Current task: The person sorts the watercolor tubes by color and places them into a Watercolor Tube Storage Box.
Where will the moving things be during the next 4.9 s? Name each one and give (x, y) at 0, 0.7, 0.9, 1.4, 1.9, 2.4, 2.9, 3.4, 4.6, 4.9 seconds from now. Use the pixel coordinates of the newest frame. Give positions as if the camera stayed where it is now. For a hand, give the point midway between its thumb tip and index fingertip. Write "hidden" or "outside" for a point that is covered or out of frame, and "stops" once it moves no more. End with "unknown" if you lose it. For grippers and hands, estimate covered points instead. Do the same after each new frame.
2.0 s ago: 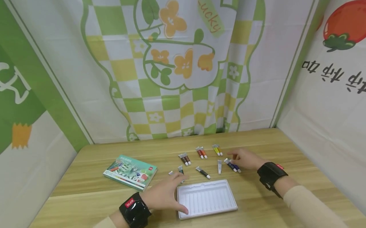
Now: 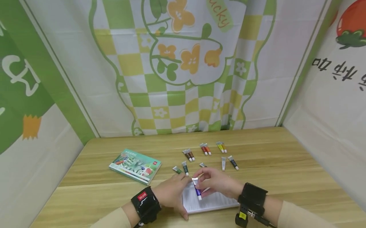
purple paint tube: (197, 189) (188, 199) stops
right hand: (190, 180) (183, 190) (182, 189) (180, 193) (181, 199) (182, 199) (191, 190) (216, 154) (224, 159) (223, 160)

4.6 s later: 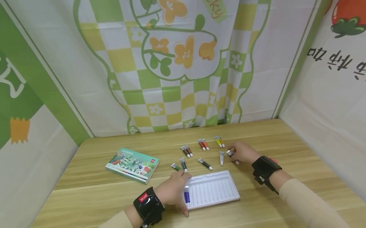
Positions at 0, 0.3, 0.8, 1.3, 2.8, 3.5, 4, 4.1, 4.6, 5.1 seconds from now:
dark blue paint tube: (233, 158) (232, 158) (217, 168) (202, 183) (191, 194) stops
right hand: (223, 154) (221, 155) (207, 162) (194, 175) (185, 195) (186, 195) (191, 193) (192, 189) (197, 161) (196, 160)

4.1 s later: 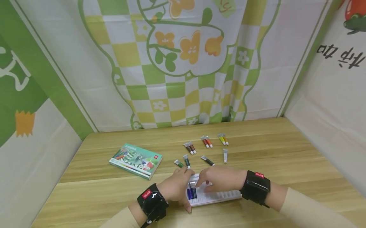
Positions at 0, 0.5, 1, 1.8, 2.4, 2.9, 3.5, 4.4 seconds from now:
black paint tube: (208, 161) (208, 161) (209, 161) (210, 159) (208, 169) (202, 186) (199, 191) (198, 191)
right hand: (196, 187) (201, 158) (199, 158) (200, 157) (199, 165) (195, 177) (192, 183) (192, 191)

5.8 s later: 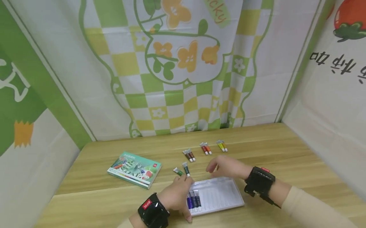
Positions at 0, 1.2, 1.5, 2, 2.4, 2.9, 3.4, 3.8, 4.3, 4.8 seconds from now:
white paint tube: hidden (226, 164) (226, 162) (221, 164) (211, 179) (202, 197) (202, 198) (203, 201) stops
right hand: (204, 174) (215, 159) (215, 159) (211, 158) (202, 173) (194, 188) (193, 193) (195, 198) stops

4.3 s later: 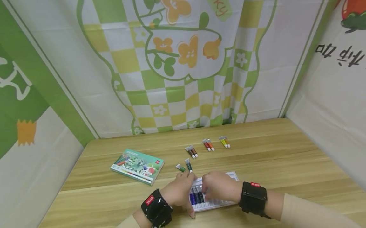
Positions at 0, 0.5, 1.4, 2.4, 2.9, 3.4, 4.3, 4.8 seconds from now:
ochre yellow paint tube: (227, 142) (227, 142) (227, 142) (227, 142) (226, 141) (230, 145) (215, 175) (208, 191)
right hand: (199, 195) (200, 194) (209, 164) (220, 140) (222, 140) (222, 141) (207, 167) (200, 182)

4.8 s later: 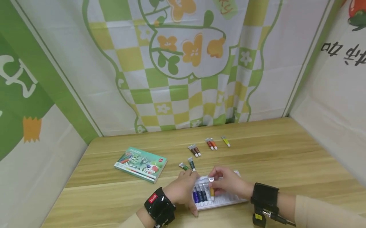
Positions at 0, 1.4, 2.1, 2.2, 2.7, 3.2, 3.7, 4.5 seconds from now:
right hand: (203, 181) (205, 189) (205, 187) (205, 187) (205, 188) (204, 186) (205, 187) (207, 189)

